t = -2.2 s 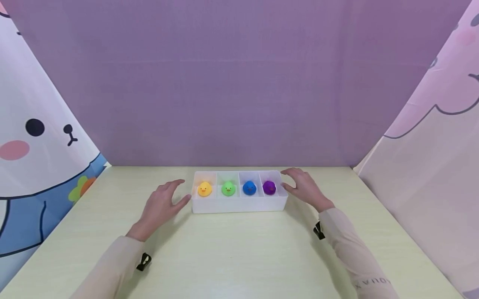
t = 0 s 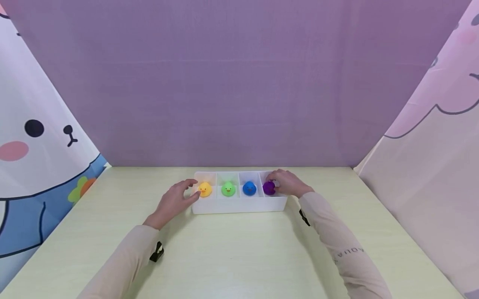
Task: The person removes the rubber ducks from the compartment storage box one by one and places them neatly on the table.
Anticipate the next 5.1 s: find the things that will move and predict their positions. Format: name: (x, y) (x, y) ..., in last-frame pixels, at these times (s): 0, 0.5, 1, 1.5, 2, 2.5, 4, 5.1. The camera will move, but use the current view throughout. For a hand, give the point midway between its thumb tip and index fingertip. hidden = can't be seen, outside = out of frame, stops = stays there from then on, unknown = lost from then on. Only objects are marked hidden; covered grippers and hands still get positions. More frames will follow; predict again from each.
purple rubber duck: (269, 189) (269, 189) (269, 188) (270, 184) (271, 178) (276, 173) (295, 191) (294, 194)
right hand: (269, 187) (269, 188) (269, 187) (270, 184) (270, 179) (276, 174) (295, 193) (294, 194)

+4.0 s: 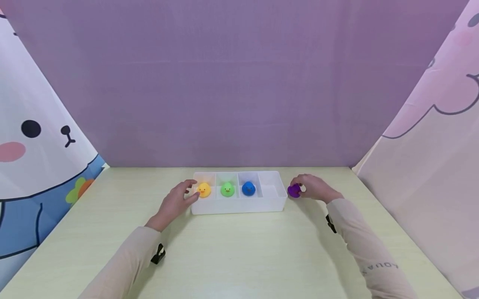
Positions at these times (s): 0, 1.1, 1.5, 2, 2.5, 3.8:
right hand: (294, 193) (293, 194) (294, 184) (284, 178) (267, 178) (247, 186)

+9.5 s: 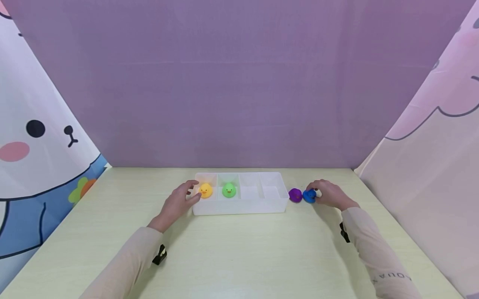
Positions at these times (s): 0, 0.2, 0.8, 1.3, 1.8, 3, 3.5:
right hand: (310, 196) (310, 196) (310, 192) (305, 188) (291, 185) (251, 184) (236, 184)

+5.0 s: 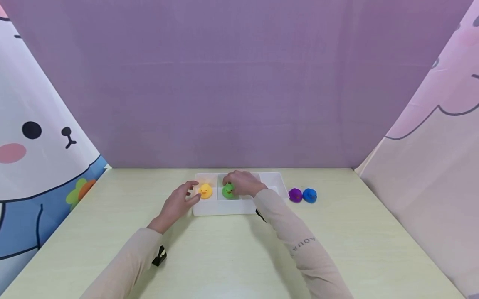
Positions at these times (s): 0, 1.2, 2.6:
green rubber duck: (228, 192) (228, 191) (237, 178)
right hand: (226, 191) (225, 191) (234, 179)

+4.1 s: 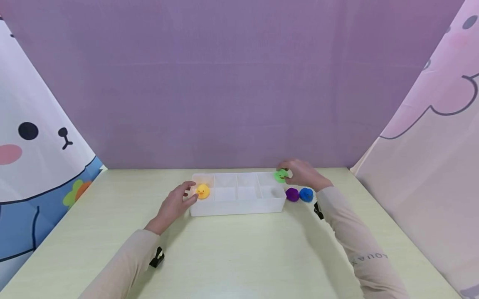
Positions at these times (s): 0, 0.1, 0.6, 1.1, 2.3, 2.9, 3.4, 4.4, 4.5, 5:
green rubber duck: (281, 176) (284, 177) (301, 181) (316, 185) (320, 195) stops
right hand: (279, 177) (284, 178) (301, 182) (317, 186) (322, 195) (322, 194) (321, 189) (300, 188) (298, 188) (285, 184)

